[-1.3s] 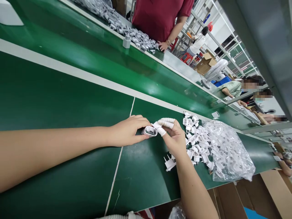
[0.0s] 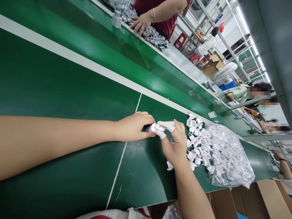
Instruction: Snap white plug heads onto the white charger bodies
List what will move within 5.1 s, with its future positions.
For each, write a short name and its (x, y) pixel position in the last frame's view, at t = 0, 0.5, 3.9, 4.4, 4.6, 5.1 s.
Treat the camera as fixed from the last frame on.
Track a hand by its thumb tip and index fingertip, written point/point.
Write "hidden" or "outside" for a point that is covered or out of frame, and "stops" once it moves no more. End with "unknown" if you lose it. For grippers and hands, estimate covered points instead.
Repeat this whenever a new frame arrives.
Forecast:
white plug head: hidden hidden (159, 133) (157, 129) (155, 127) (153, 123)
right hand: (162, 129)/(159, 125) (163, 131)/(157, 127) (156, 137)/(158, 131) unknown

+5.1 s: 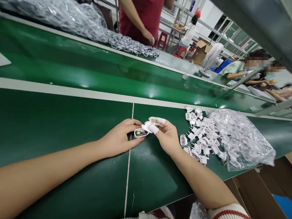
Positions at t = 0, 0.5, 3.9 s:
white charger body: (141, 133) (134, 134) hidden
white plug head: (148, 127) (138, 131) hidden
right hand: (149, 125)/(150, 118) (144, 131)/(139, 127) (136, 144)/(139, 123)

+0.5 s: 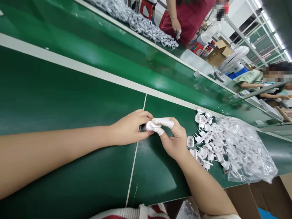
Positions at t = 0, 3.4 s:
right hand: (157, 126)/(154, 122) (146, 138)/(152, 117)

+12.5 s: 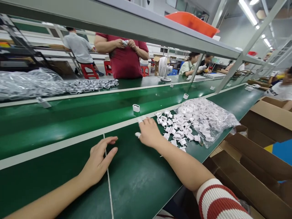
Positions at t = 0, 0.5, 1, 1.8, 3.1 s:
white charger body: (136, 108) (130, 108) (109, 150) (100, 163) (100, 168)
white plug head: hidden hidden (134, 130) (115, 148) (107, 162)
left hand: (116, 147)/(117, 138) (135, 110)/(128, 105) (123, 151)/(119, 136) (118, 165)/(121, 158) (117, 164)/(117, 162)
right hand: (138, 134)/(140, 123) (154, 127)/(148, 122) (134, 128)/(130, 124) (115, 155)/(113, 139) (113, 158)/(107, 159)

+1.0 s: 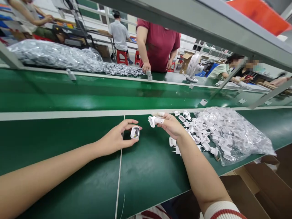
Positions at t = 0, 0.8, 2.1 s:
white charger body: (135, 133) (128, 143) (126, 145)
white plug head: (152, 122) (134, 132) (124, 142)
left hand: (139, 137)/(138, 123) (132, 148)/(135, 142) (131, 147)/(131, 145)
right hand: (153, 120)/(151, 115) (132, 138)/(134, 124) (129, 140)/(125, 139)

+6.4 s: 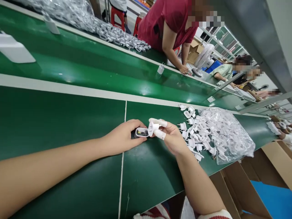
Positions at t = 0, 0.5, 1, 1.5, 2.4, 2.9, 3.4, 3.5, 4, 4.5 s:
white charger body: (142, 132) (136, 133) (136, 132) (138, 133) hidden hidden (139, 125) (140, 124) (140, 127) (138, 129)
white plug head: (153, 128) (141, 131) (141, 131) (145, 131) (144, 133) (143, 134) (150, 124) (152, 123) (147, 125) (141, 127)
left hand: (146, 138)/(146, 132) (147, 137)/(144, 134) (147, 138)/(144, 134) (146, 140)/(142, 137) unknown
right hand: (153, 131)/(152, 120) (147, 132)/(140, 123) (150, 132)/(141, 129) (150, 137)/(144, 134) unknown

